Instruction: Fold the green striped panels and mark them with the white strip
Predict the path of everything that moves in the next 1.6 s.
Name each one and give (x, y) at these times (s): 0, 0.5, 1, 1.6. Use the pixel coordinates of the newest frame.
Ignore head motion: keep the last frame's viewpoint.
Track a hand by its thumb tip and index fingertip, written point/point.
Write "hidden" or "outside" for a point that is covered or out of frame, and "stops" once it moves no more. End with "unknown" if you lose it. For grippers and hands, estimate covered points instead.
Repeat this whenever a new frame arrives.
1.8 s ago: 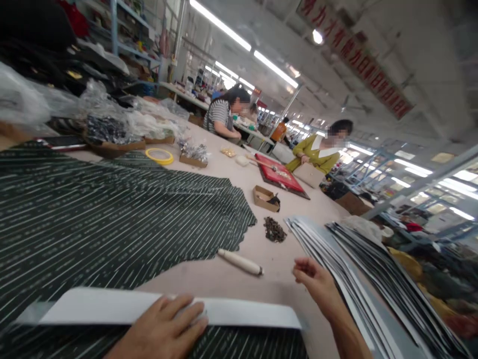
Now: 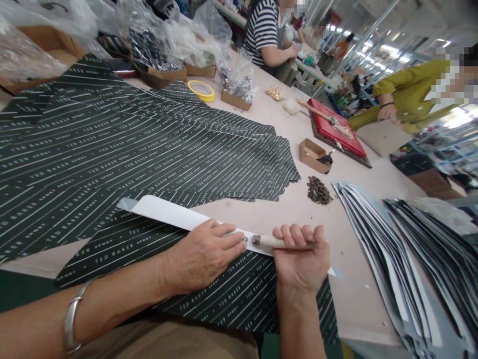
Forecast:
wooden-handled tool: (288, 243) (278, 241) (276, 255) (241, 219)
left hand: (237, 254)/(246, 247) (236, 252)/(245, 247) (237, 252)/(243, 248) (234, 256)/(238, 254)
right hand: (324, 221)/(310, 246) (308, 216)/(301, 248) (269, 233)/(268, 265) (224, 200)/(239, 231)

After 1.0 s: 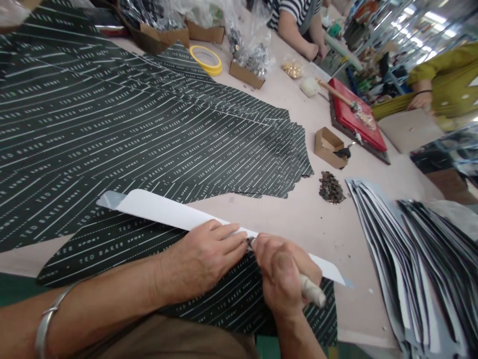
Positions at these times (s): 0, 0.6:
wooden-handled tool: (290, 274) (251, 229)
right hand: (284, 249)/(277, 282) (230, 202)/(247, 241)

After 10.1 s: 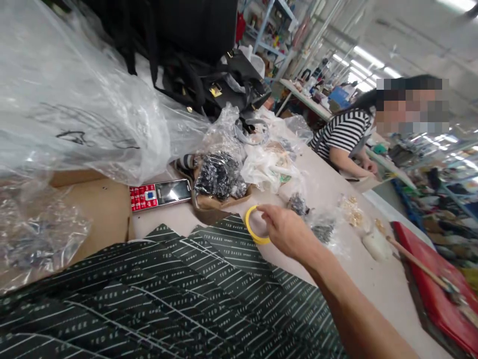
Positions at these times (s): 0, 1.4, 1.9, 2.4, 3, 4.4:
small clear bag of metal washers: hidden (241, 184) (276, 212) outside outside outside
right hand: (270, 216)/(259, 208) (249, 192)/(245, 194) (290, 209)/(289, 215) outside outside unknown

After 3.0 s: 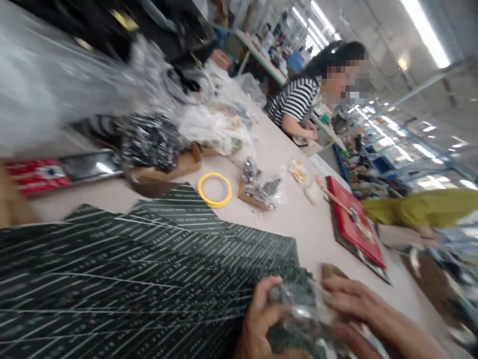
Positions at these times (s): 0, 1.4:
small clear bag of metal washers: (297, 304) (310, 320)
left hand: (310, 354)/(295, 311) (317, 350)/(293, 299)
right hand: (326, 324)/(312, 305) outside

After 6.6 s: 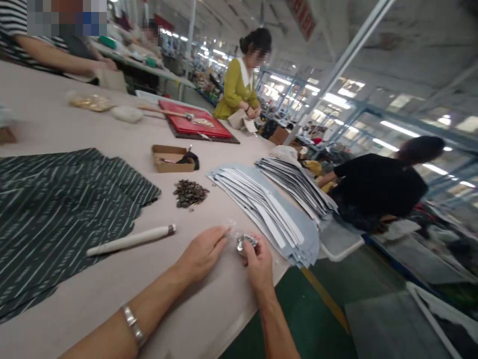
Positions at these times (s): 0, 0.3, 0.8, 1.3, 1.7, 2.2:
left hand: (227, 242)/(233, 233) (222, 251)/(229, 230) (223, 249)/(228, 231) stops
right hand: (244, 241)/(243, 236) (241, 241)/(245, 235) (240, 242)/(243, 236) (243, 241)/(246, 236) (244, 241)/(247, 237) (254, 239)/(254, 242)

